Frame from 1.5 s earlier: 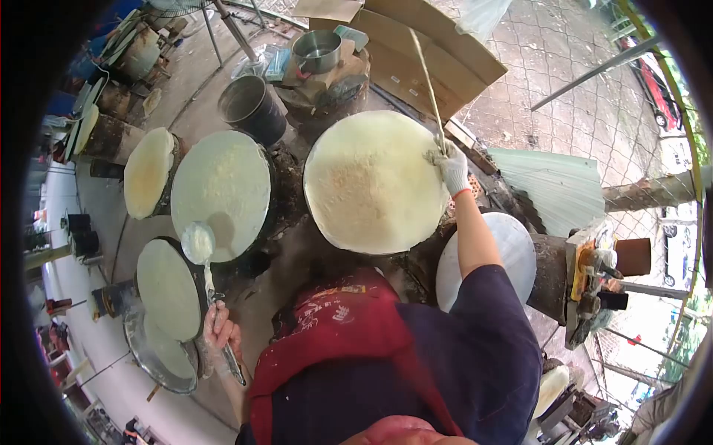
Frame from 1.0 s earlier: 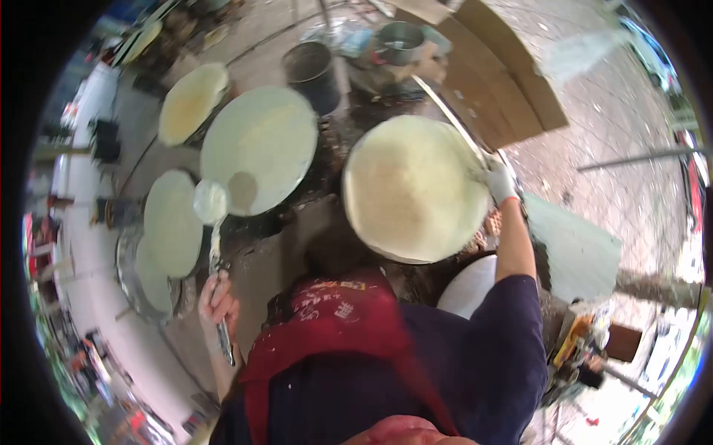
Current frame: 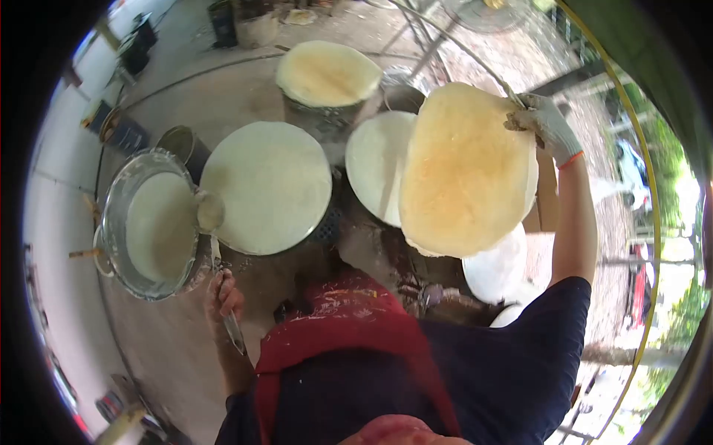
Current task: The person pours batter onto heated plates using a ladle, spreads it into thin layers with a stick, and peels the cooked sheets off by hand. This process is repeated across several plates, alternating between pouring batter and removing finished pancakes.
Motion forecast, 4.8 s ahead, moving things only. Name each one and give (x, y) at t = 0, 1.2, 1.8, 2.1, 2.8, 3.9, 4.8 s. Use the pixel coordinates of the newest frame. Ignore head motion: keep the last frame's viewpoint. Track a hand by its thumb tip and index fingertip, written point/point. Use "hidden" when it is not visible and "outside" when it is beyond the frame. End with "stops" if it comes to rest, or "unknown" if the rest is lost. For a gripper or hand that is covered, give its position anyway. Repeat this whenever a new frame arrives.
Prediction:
metal ladle: (215, 250) (147, 269) (167, 234) (160, 286) (69, 324) (509, 304) (535, 206)
long flat spreading stick: (468, 50) (269, 89) (213, 236) (199, 289) (182, 317) (485, 335) (522, 280)
thin round pancake: (466, 169) (323, 74) stops
left hand: (214, 275)/(225, 272) (151, 287)/(159, 282) (162, 248)/(163, 246) (160, 291)/(163, 302) (75, 339)/(83, 344) (502, 304)/(496, 316) (522, 223)/(518, 219)
right hand: (512, 119)/(507, 108) (306, 103)/(309, 81) (223, 296)/(232, 278) (218, 333)/(223, 319) (222, 384)/(224, 366) (459, 368)/(467, 360) (505, 295)/(505, 291)

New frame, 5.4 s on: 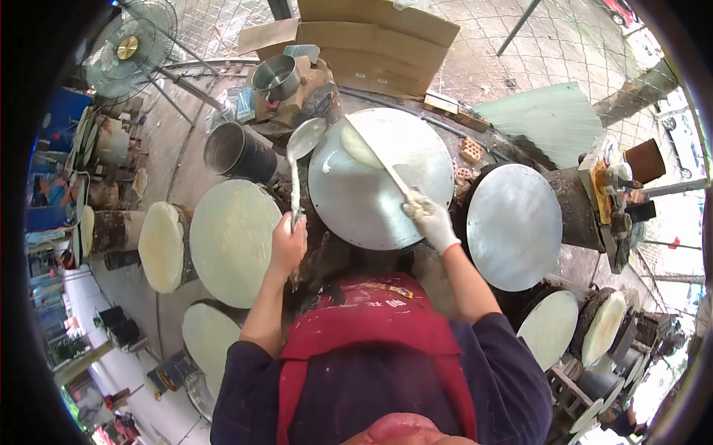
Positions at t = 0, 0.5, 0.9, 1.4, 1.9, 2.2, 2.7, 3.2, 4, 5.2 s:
metal ladle: (295, 187) (292, 226) (296, 238) (288, 234) (312, 225) (346, 265) (252, 260) (266, 283) (316, 282) (405, 165)
long flat spreading stick: (380, 159) (404, 139) (390, 140) (371, 156) (379, 181) (413, 216) (350, 207) (394, 211) (422, 189) (448, 215)
left hand: (303, 217)/(304, 225) (310, 255)/(312, 264) (314, 264)/(318, 274) (301, 251)/(303, 259) (316, 253)/(307, 255) (342, 295)/(333, 296) (266, 295)/(269, 298) (285, 312)/(290, 315) (332, 308)/(336, 311) (405, 173)/(402, 182)
right hand: (412, 205)/(412, 200) (437, 185)/(432, 178) (434, 171)/(426, 167) (428, 169)/(420, 164) (434, 189)/(424, 184) (449, 235)/(441, 229) (350, 258)/(353, 257) (401, 262)/(405, 263) (446, 235)/(457, 221) (455, 256)/(449, 250)

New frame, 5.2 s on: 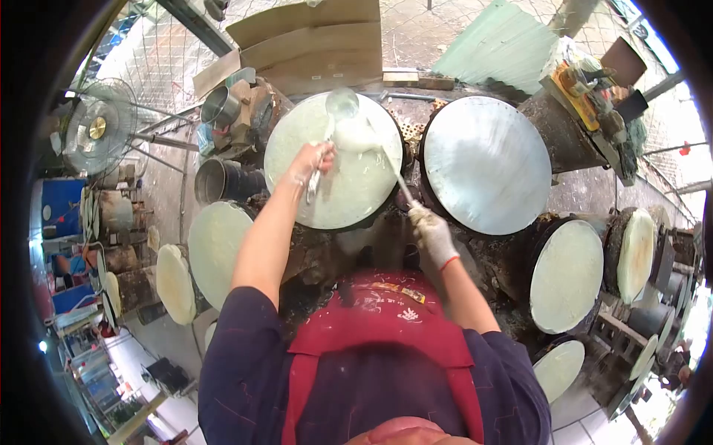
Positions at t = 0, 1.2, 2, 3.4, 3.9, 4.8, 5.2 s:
metal ladle: (328, 136) (479, 115) (460, 94) (445, 138) (412, 162) (436, 216) (429, 182)
long flat spreading stick: (393, 169) (487, 204) (543, 188) (499, 158) (512, 161) (501, 208) (447, 204)
left hand: (330, 143)/(331, 152) (452, 125)/(465, 144) (464, 129)/(465, 130) (440, 182)/(435, 181) (415, 199)/(409, 202) (418, 248)/(411, 243) (417, 227)/(413, 227)
right hand: (415, 208)/(409, 205) (477, 234)/(471, 231) (533, 228)/(536, 218) (532, 199)/(525, 193) (545, 184)/(538, 180) (538, 225)/(530, 222) (457, 222)/(449, 228)

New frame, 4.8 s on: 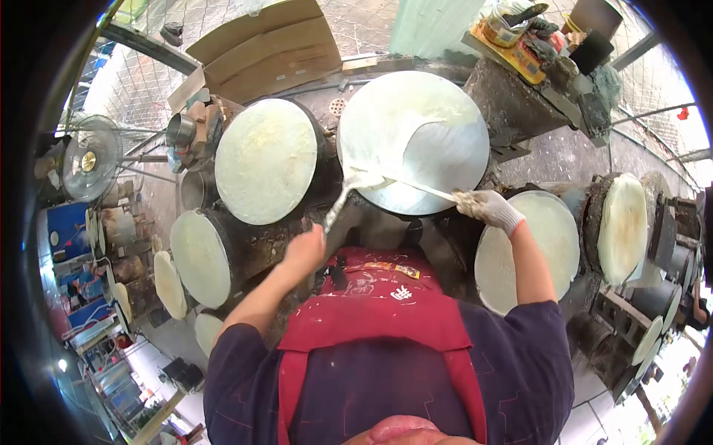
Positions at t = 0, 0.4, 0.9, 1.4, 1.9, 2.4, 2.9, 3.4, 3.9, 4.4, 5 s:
metal ladle: (339, 204) (291, 179) (296, 188) (369, 183) (399, 174) (407, 168) (389, 175) (404, 151) (379, 201) (334, 237) (336, 279)
long flat spreading stick: (414, 186) (344, 191) (373, 197) (423, 191) (461, 173) (472, 152) (465, 185) (479, 203) (403, 207) (442, 195) (565, 331)
left hand: (322, 236)/(316, 232) (286, 220)/(285, 220) (283, 234)/(285, 233) (355, 236)/(356, 236) (381, 227)/(382, 227) (399, 209)/(398, 214) (398, 196)/(396, 204) (408, 159)/(404, 163) (385, 205)/(382, 211) (311, 252)/(327, 261) (311, 291)/(330, 300)
right hand: (462, 200)/(455, 198) (355, 207)/(351, 214) (378, 223)/(379, 229) (434, 235)/(440, 241) (467, 210)/(479, 201) (473, 181)/(478, 164) (477, 218)/(469, 219) (469, 239)/(462, 238) (411, 247)/(406, 244) (439, 253)/(433, 248) (522, 334)/(530, 332)

